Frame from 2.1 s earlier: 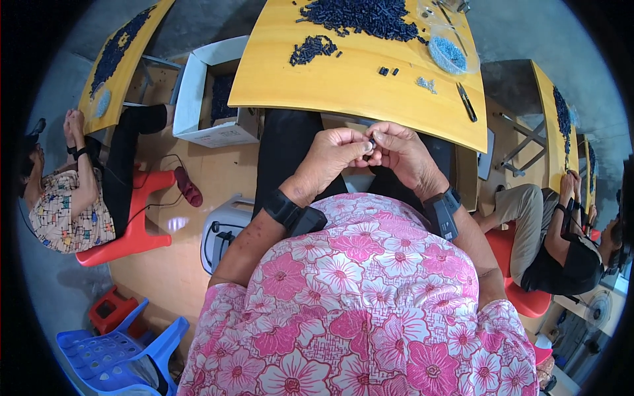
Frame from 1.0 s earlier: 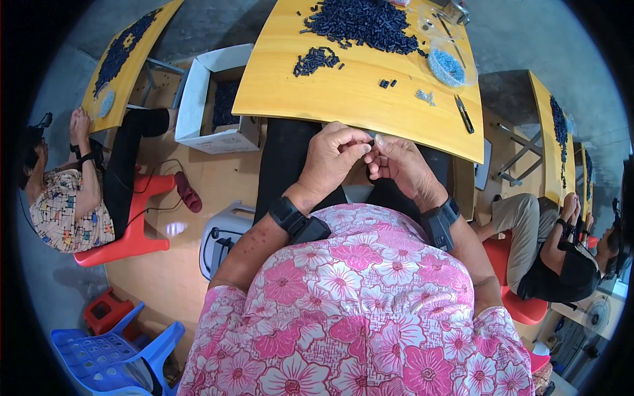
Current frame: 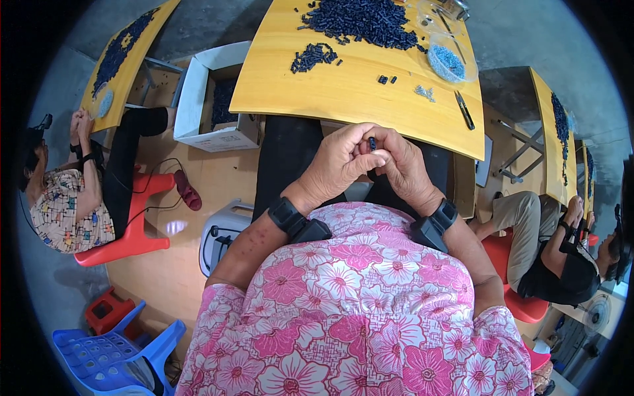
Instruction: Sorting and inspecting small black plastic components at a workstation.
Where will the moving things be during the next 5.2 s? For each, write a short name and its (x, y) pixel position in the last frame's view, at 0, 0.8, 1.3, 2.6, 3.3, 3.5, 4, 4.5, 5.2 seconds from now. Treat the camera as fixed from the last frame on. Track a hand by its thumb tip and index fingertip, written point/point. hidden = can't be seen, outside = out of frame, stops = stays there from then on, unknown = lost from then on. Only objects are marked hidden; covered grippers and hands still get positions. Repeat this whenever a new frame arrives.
small black plastic sleeve: (393, 79) (393, 79) (393, 79) (393, 79) (393, 79) (393, 79) (393, 79) (396, 82) (404, 104)
left hand: (387, 159)/(381, 131) (364, 137)/(367, 147) (363, 134)/(369, 142) (376, 153)/(376, 127) (356, 159)/(363, 147) stops
right hand: (371, 154)/(370, 135) (366, 153)/(367, 132) (367, 151)/(370, 130) (380, 145)/(377, 132) (472, 178)/(476, 173) (477, 162)/(477, 157) (409, 87)/(400, 74) (404, 89)/(398, 85) (405, 115)/(403, 108)

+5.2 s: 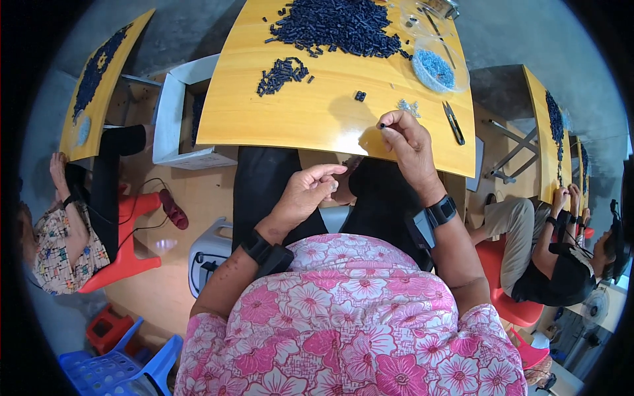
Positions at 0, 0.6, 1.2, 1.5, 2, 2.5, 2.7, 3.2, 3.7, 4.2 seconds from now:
small black plastic sleeve: (382, 126) (360, 150) (349, 168) (349, 165) (345, 174) (348, 174) (350, 173) (347, 172) stops
left hand: (336, 184)/(344, 171) (351, 160)/(357, 150) (344, 164)/(349, 160) (341, 167)/(348, 163) (340, 176)/(345, 173) stops
right hand: (384, 136)/(383, 127) (366, 155)/(358, 143) (356, 164)/(351, 157) (350, 169)/(346, 162) (348, 177)/(344, 170) (410, 124)/(410, 120) (415, 94)/(412, 88) (396, 86)/(394, 85) (397, 92)/(392, 82) (382, 127)/(377, 122)

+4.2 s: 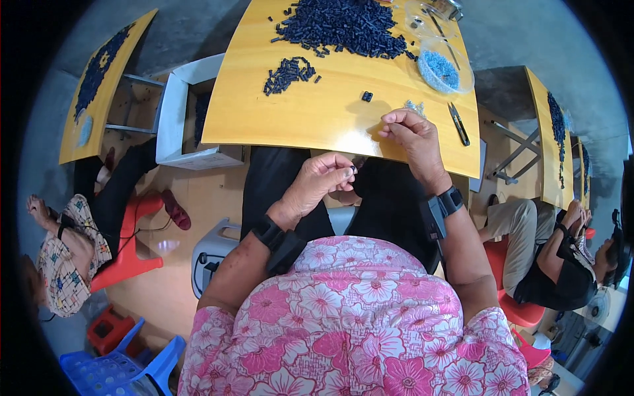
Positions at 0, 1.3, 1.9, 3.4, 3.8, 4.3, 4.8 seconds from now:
small black plastic insert: (318, 79) (318, 79) (318, 79) (318, 79) (318, 79) (321, 87) (348, 119)
right hand: (390, 127)/(386, 122) (363, 164)/(355, 154) (365, 170)/(353, 161) (359, 132)/(348, 123) (332, 78)/(329, 78) (331, 90)/(329, 85) (356, 127)/(351, 119)

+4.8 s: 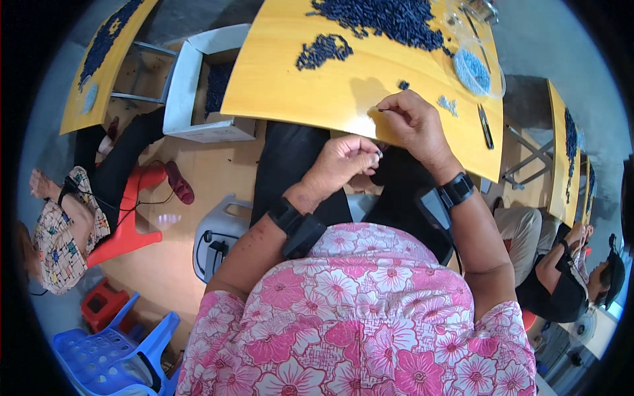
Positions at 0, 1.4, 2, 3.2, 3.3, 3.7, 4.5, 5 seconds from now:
small black plastic insert: (381, 109) (390, 160) (390, 165) (387, 161) (387, 160) (387, 160) hidden hidden
right hand: (387, 117)/(383, 109) (394, 157)/(392, 153) (394, 164)/(390, 154) (394, 157)/(388, 151) (393, 156)/(388, 150) (391, 157)/(385, 150) (389, 156)/(387, 158) (385, 157)/(380, 155)

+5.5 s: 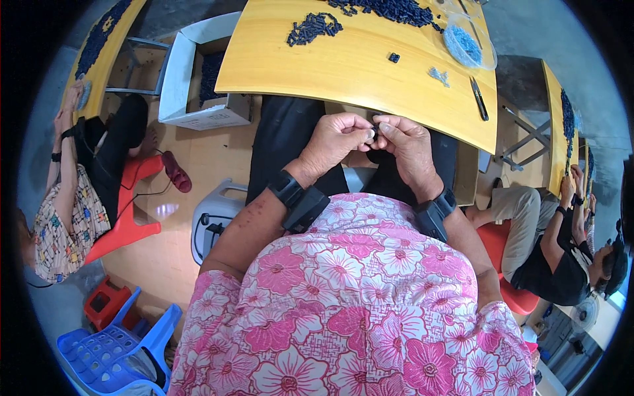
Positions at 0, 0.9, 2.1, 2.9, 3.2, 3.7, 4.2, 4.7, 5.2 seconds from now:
right hand: (384, 126)/(376, 123) (381, 127)/(371, 122) (380, 120)/(366, 136) (378, 123)/(370, 119) (377, 124)/(369, 121) (378, 125)/(370, 124) (383, 118)/(372, 131) (379, 119)/(367, 132) (376, 122)/(365, 130)

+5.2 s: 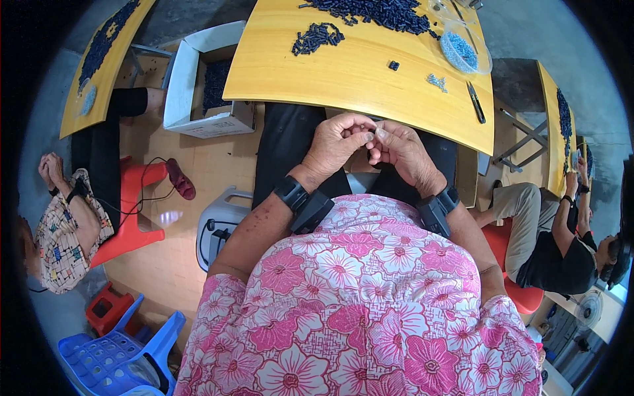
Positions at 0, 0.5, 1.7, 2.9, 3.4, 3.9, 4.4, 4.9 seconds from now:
left hand: (368, 137)/(371, 129) (366, 131)/(369, 139) (363, 132)/(373, 130) (373, 138)/(377, 125) (378, 150)/(375, 133) (377, 148)/(375, 132) (376, 148)/(374, 130) (375, 141)/(375, 132)
right hand: (378, 129)/(368, 137) (374, 141)/(374, 128) (372, 139)/(365, 136) (371, 147)/(370, 129) (375, 145)/(370, 129) stops

